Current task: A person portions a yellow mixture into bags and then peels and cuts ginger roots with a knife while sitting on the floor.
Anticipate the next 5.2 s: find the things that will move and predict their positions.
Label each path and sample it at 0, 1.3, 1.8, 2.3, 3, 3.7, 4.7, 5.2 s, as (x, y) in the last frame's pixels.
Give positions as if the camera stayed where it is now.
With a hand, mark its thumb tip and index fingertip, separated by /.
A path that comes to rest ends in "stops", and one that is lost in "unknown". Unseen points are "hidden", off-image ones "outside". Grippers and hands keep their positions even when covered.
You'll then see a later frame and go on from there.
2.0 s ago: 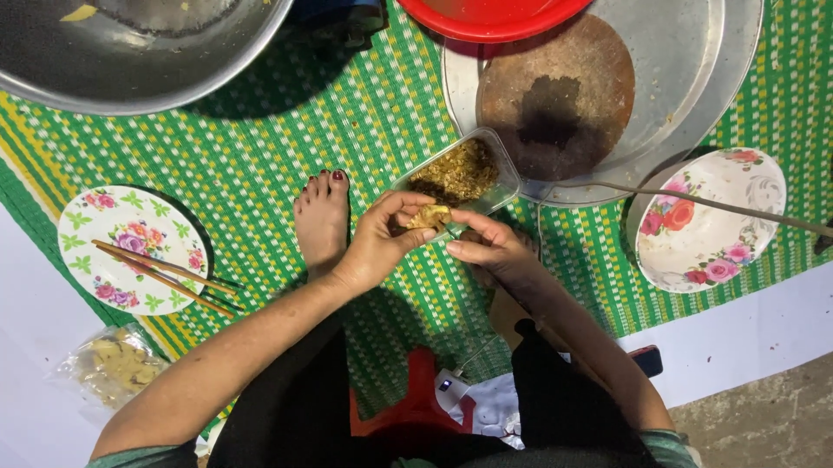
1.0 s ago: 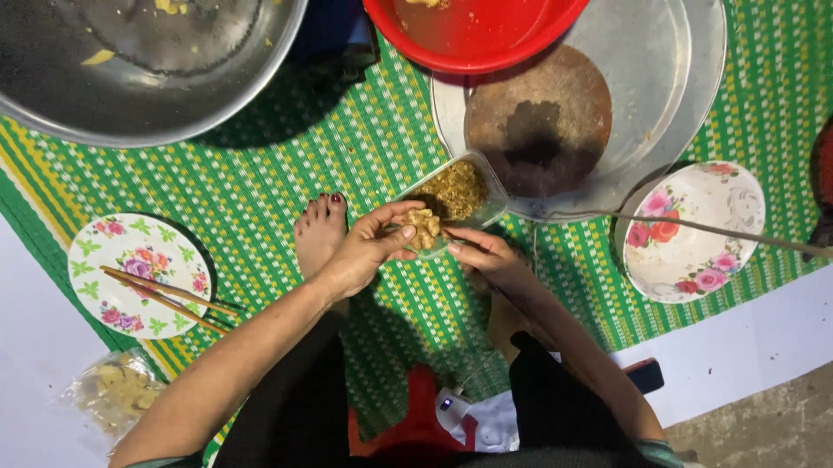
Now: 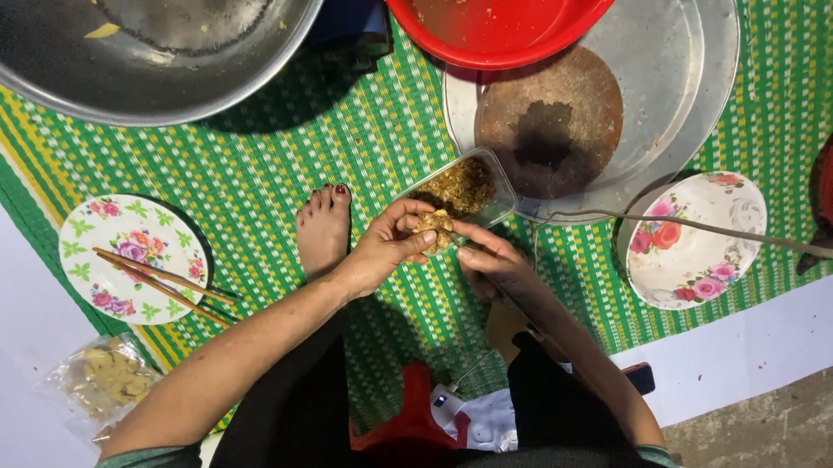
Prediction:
left hand: (436, 234)/(432, 209) (417, 223)/(442, 226) (421, 207)/(450, 247) (422, 209)/(452, 232) (424, 218)/(446, 211) (438, 229)/(448, 196) (424, 214)/(438, 247) (426, 213)/(429, 263)
right hand: (466, 255)/(450, 227) (464, 263)/(448, 218) (467, 260)/(448, 221) (466, 257)/(455, 210) (478, 254)/(458, 214) (468, 254)/(453, 215) (455, 265)/(443, 225) (469, 253)/(451, 229)

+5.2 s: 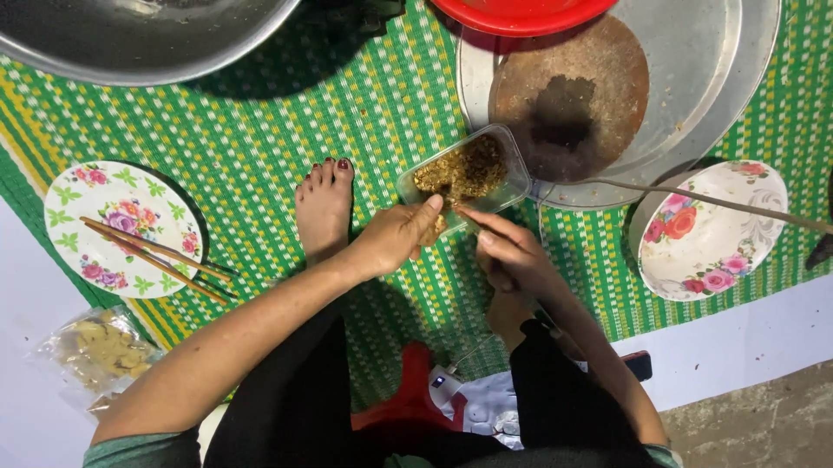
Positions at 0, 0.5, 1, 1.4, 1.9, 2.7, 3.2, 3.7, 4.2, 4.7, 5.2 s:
ginger root: (433, 226) (437, 229) (424, 226) (429, 221) (436, 225) (434, 227) (422, 222) (449, 221) stops
left hand: (437, 196)/(436, 247) (439, 200)/(433, 251) (429, 192)/(442, 231) (422, 186)/(443, 213) (442, 202)/(436, 233) (435, 201)/(432, 231) (421, 197)/(435, 211) (438, 210)/(460, 193) (458, 241)/(465, 200) (466, 244)/(468, 204) (467, 246)/(465, 200)
right hand: (480, 240)/(461, 214) (477, 242)/(458, 215) (490, 229)/(471, 208) (486, 246)/(466, 209) (471, 250)/(455, 216) (469, 248)/(451, 217) (485, 241)/(466, 209) (484, 250)/(468, 212) (495, 257)/(479, 212) (488, 256)/(483, 210) (483, 251)/(479, 209)

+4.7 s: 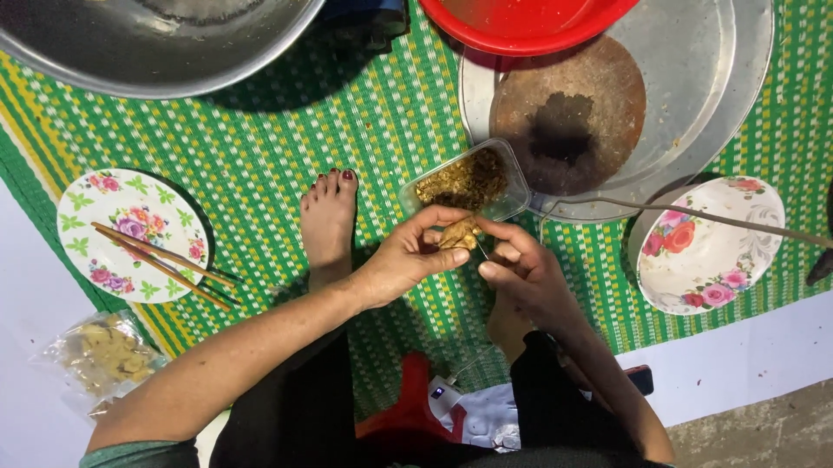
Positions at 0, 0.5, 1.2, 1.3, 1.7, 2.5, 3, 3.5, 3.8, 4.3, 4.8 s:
ginger root: (457, 234) (453, 233) (463, 227) (463, 230) (452, 234) (460, 229) (455, 233) (446, 231) stops
left hand: (465, 255)/(467, 216) (467, 257)/(465, 212) (454, 235)/(466, 208) (456, 240)/(467, 208) (469, 256)/(462, 214) (451, 235)/(463, 213) (469, 256)/(462, 217) (456, 253)/(461, 208) (448, 249)/(457, 204) stops
right hand: (487, 266)/(482, 222) (482, 262)/(478, 221) (491, 254)/(478, 215) (488, 254)/(476, 217) (487, 248)/(474, 219) (489, 255)/(476, 218) (487, 253)/(476, 222) (500, 247)/(482, 225) (496, 250)/(479, 226) (481, 261)/(464, 223) (494, 245)/(468, 225)

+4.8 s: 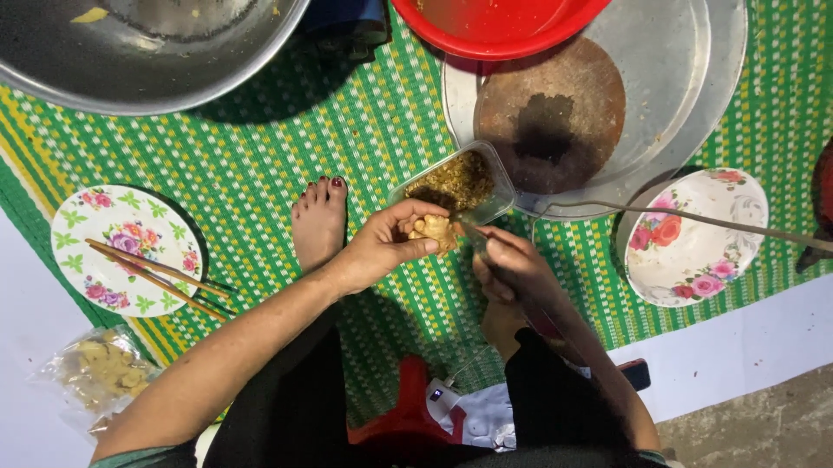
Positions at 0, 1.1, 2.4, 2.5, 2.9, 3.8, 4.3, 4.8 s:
ginger root: (433, 233) (424, 229) (439, 223) (442, 223) (446, 211) (456, 204) stops
left hand: (439, 247)/(446, 211) (424, 233)/(431, 231) (433, 243)/(437, 221) (434, 241)/(438, 217) (424, 206)/(439, 192) (455, 235)/(455, 176) stops
right hand: (489, 245)/(463, 226) (470, 249)/(450, 215) (477, 239)/(458, 208) (477, 236)/(459, 205) (482, 232)/(464, 192) (463, 258)/(468, 208) (467, 255)/(462, 212) (468, 252)/(453, 217)

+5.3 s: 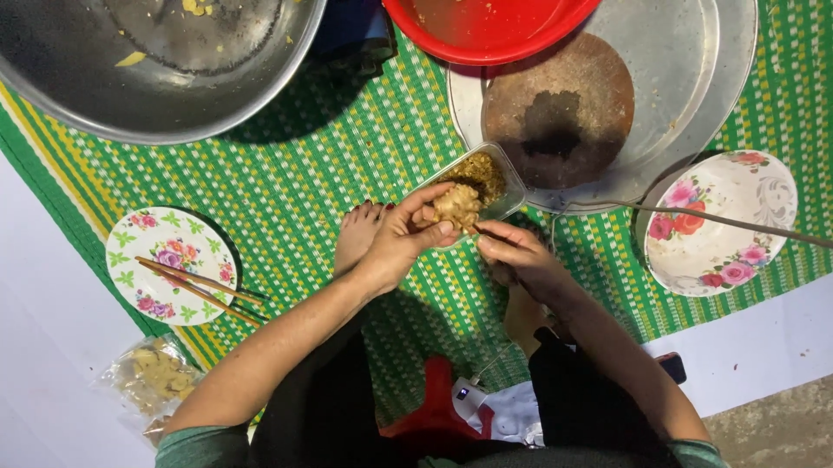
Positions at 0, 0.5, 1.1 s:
right hand: (486, 242)/(475, 233) (484, 245)/(472, 217) (488, 244)/(474, 216)

